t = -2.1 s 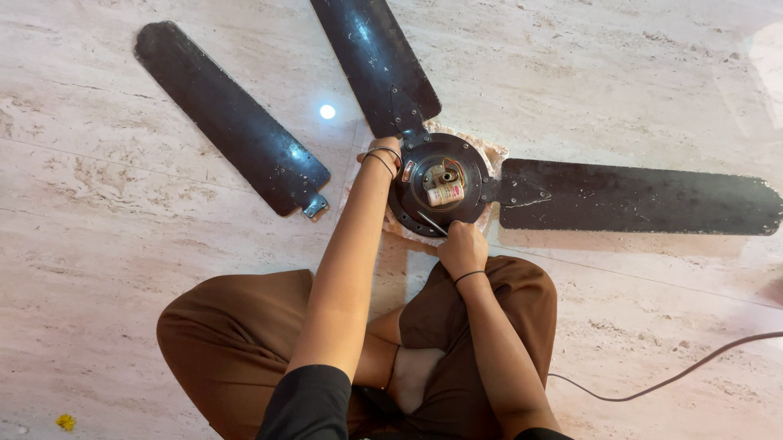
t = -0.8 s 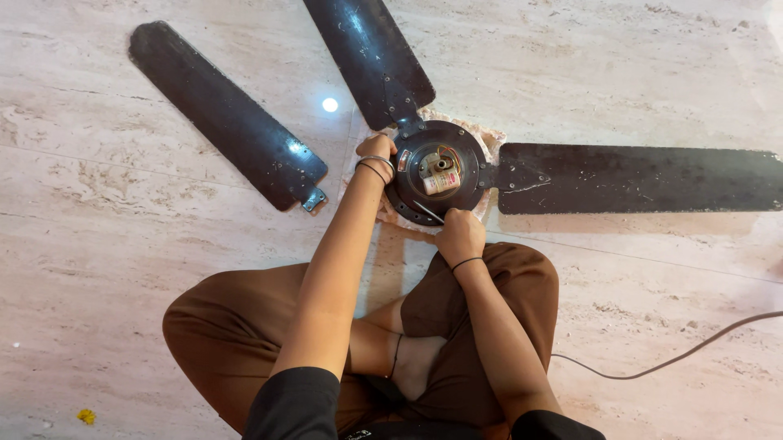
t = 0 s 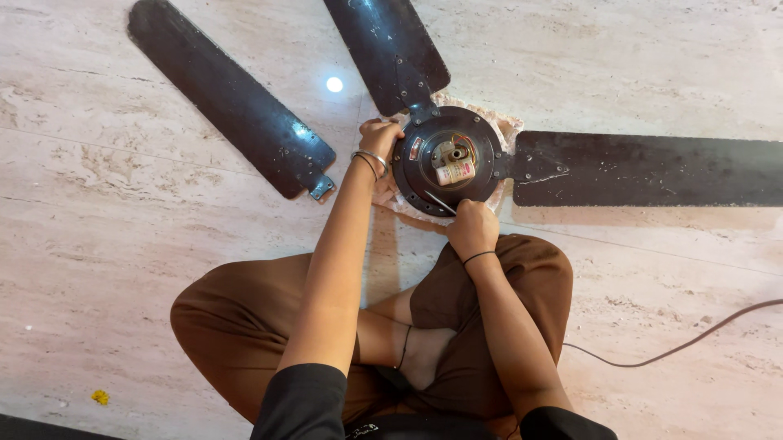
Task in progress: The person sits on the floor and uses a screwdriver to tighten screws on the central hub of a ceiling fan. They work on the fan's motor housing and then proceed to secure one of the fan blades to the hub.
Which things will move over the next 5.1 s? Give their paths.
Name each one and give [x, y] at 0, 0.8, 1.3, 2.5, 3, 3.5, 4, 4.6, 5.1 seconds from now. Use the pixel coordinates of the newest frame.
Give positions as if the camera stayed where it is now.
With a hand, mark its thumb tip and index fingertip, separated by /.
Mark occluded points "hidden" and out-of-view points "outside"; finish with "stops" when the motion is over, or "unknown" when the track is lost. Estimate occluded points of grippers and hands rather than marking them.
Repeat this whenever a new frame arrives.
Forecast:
left hand: [399, 130]/[387, 125] [380, 109]/[377, 122] [396, 118]/[393, 126] [398, 123]/[392, 129] [400, 124]/[390, 147] [402, 127]/[390, 147] [397, 125]/[388, 142] [375, 104]/[359, 132] [390, 119]/[385, 133]

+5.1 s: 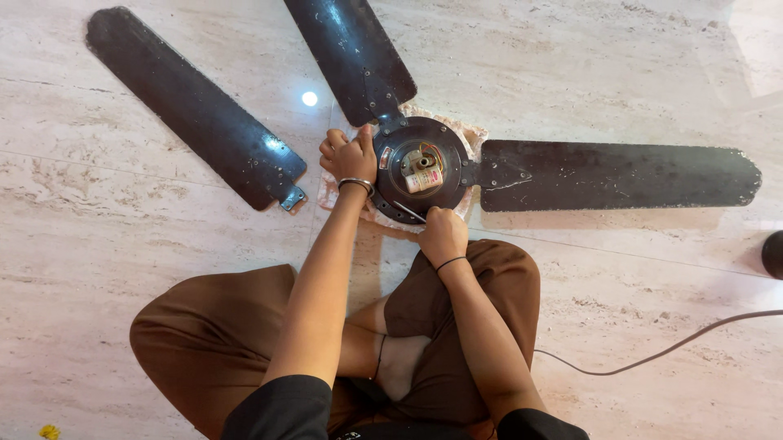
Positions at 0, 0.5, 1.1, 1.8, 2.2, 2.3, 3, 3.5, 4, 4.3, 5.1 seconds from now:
left hand: [370, 127]/[364, 141] [374, 129]/[368, 143] [372, 124]/[365, 151] [375, 125]/[369, 147] [372, 125]/[368, 131] [370, 124]/[368, 132] [369, 127]/[365, 143] [374, 126]/[371, 130] [368, 124]/[368, 142] [366, 133]/[367, 134] [390, 143]/[362, 134]

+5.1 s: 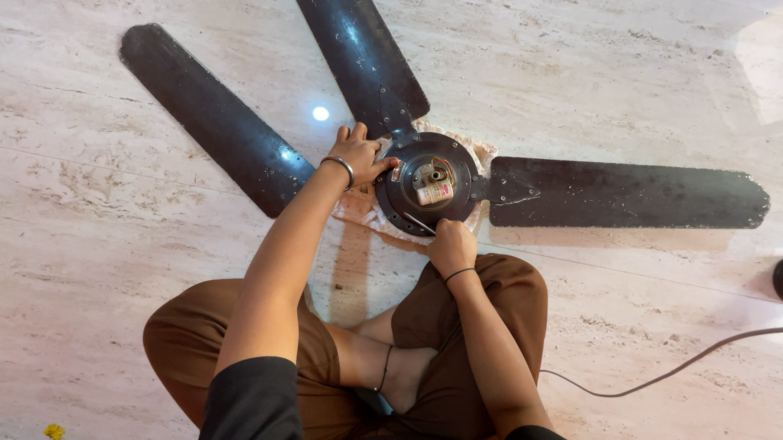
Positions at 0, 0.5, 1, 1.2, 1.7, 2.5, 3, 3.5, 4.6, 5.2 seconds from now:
black-handled screwdriver: [431, 230] [430, 228] [431, 229] [430, 227] [429, 228] [428, 228] [429, 226] [428, 223] [433, 221] [381, 241]
left hand: [399, 165]/[372, 157] [397, 160]/[375, 157] [399, 154]/[373, 161] [403, 151]/[371, 159] [408, 153]/[376, 158] [400, 159]/[362, 168] [398, 155]/[361, 160] [338, 228]/[330, 223] [340, 261]/[336, 255] [368, 257]/[356, 265]
right hand: [437, 241]/[440, 239] [432, 240]/[440, 238] [426, 243]/[441, 237] [427, 242]/[441, 236] [427, 241]/[439, 236] [430, 239]/[439, 235] [435, 235]/[439, 233] [436, 233]/[437, 230] [433, 237]/[441, 230] [388, 254]/[389, 246]

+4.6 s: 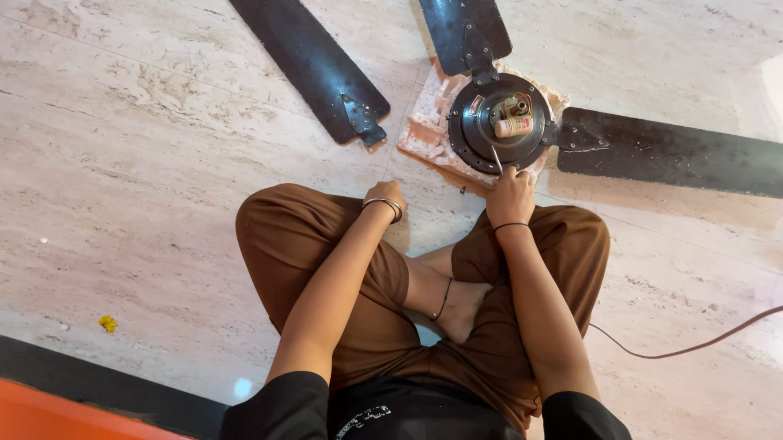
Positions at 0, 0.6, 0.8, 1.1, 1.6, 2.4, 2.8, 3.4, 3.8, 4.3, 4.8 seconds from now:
black-handled screwdriver: [500, 169] [443, 186] [426, 191] [429, 193] [559, 170] [554, 159] [532, 163] [523, 165] [503, 172] [470, 187] [491, 182]
single black fan blade: [306, 59] [306, 59] [306, 59] [306, 59] [306, 59] [306, 44] [304, 51] [302, 47] [326, 73] [360, 110] [364, 122]
left hand: [400, 202]/[394, 197] [428, 200]/[413, 209] [430, 203]/[423, 209] [428, 203]/[422, 206] [373, 146]/[365, 159] [366, 124]/[368, 125] [363, 128]/[368, 133] [355, 129]/[353, 136] [391, 144]/[383, 154] [436, 184]/[429, 194] [374, 164]/[381, 164]
right hand: [498, 185]/[507, 179] [445, 202]/[447, 194] [433, 206]/[432, 199] [426, 203]/[428, 200] [543, 181]/[545, 180] [535, 166]/[537, 167] [516, 171]/[516, 172] [509, 176]/[510, 176] [486, 173]/[479, 172] [457, 177]/[452, 189] [469, 182]/[466, 178]

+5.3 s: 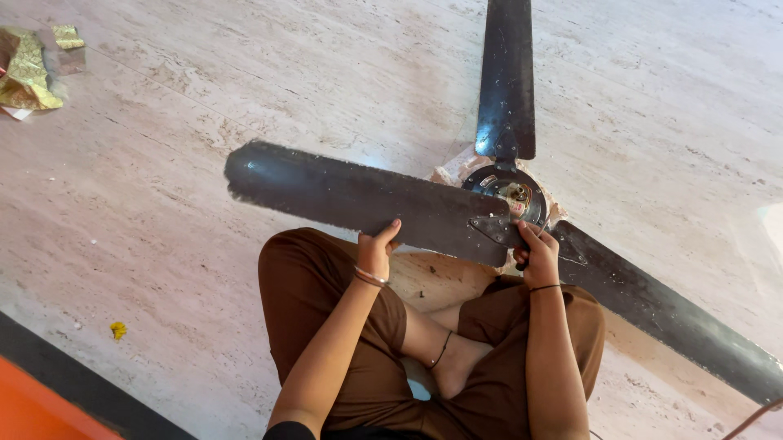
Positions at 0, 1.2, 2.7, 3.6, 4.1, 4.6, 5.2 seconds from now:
black-handled screwdriver: [525, 254] [500, 233] [521, 224] [510, 221] [537, 228] [537, 237] [538, 231]
single black fan blade: [371, 204] [285, 237] [314, 243] stops
left hand: [397, 221]/[394, 225] [357, 250]/[350, 249] [371, 249]/[370, 257] [372, 247]/[374, 261] [370, 244]/[371, 268] [370, 243]/[372, 269] [370, 243]/[373, 251]
right hand: [523, 224]/[516, 226] [506, 245]/[501, 226] [517, 222]/[525, 218] [506, 220]/[516, 218] [526, 223]/[536, 225] [536, 232]/[543, 230] [533, 223]/[543, 225]

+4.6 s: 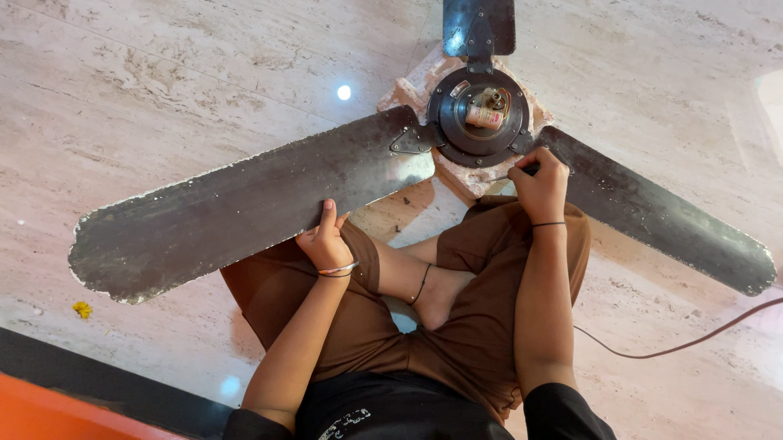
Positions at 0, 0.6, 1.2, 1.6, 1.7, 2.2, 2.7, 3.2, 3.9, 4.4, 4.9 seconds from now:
black-handled screwdriver: [516, 174] [517, 167] [509, 169] [507, 167] [509, 167] [481, 167] [504, 171] [500, 171] [519, 172] [526, 172] [515, 172]
left hand: [328, 202]/[334, 230] [327, 202]/[333, 210] [326, 204]/[326, 203] [326, 202]/[333, 234] stops
right hand: [515, 168]/[522, 166] [511, 158]/[523, 160] [505, 161]/[516, 162] [500, 161]/[513, 161] [501, 161]/[513, 161] [473, 159]/[486, 162] [499, 163]/[510, 166] [494, 160]/[506, 165] [515, 162]/[526, 167] [524, 162]/[535, 168] [510, 162]/[520, 167]

